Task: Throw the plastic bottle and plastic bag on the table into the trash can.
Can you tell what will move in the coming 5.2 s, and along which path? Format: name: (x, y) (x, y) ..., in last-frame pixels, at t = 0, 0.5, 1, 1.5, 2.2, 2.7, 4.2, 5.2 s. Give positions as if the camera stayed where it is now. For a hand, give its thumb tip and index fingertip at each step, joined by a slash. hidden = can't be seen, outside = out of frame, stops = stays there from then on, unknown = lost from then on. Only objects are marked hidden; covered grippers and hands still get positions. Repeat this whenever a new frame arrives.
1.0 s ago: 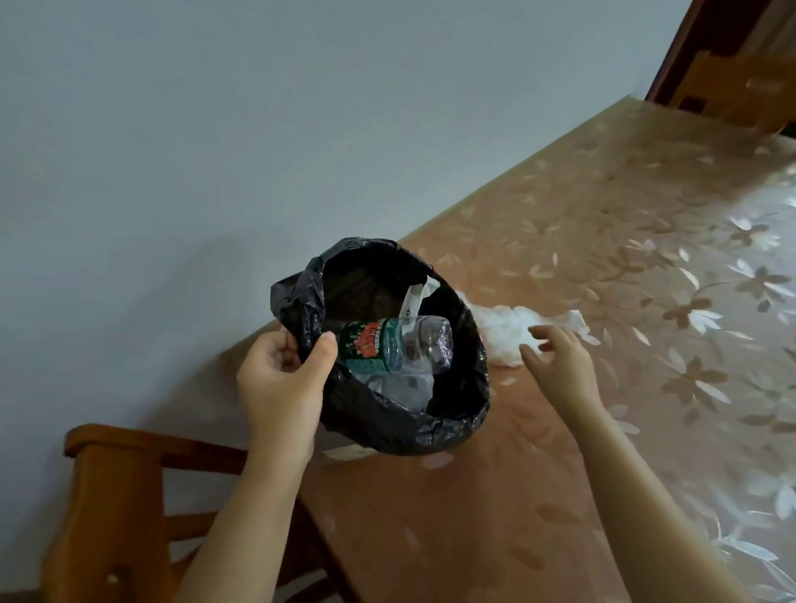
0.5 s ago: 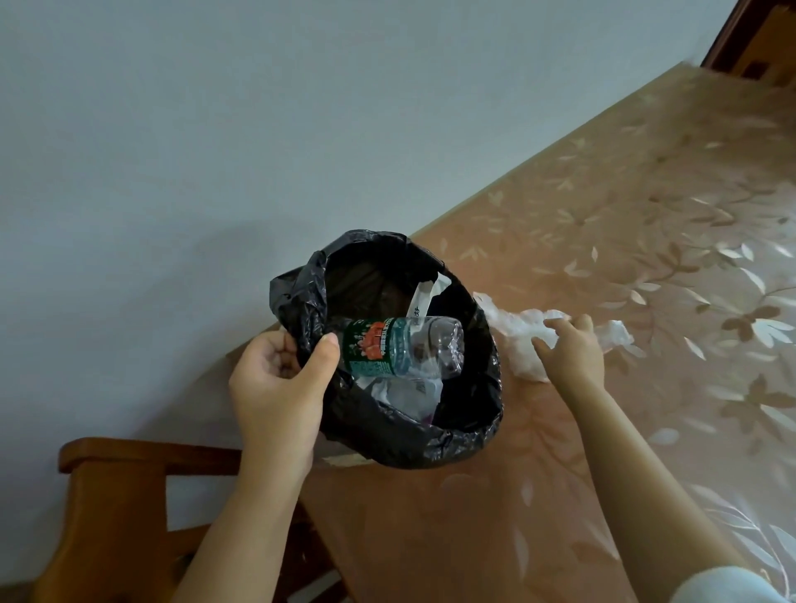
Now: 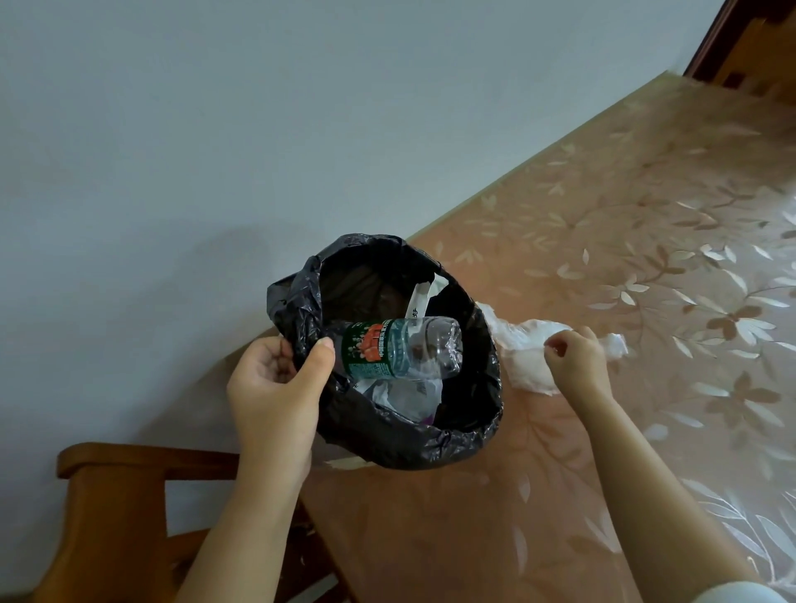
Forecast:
trash can with black liner: (391, 353) (380, 438) (411, 545) outside outside hidden hidden outside
white plastic bag: (532, 352) (574, 368) (469, 469) (377, 574) outside stops
left hand: (322, 339)/(314, 353) (308, 405)/(298, 424) (325, 481)/(313, 509) (300, 570)/outside outside unknown
right hand: (556, 349)/(548, 351) (614, 363)/(604, 368) (522, 409)/(517, 416) (447, 477)/(427, 460) outside unknown

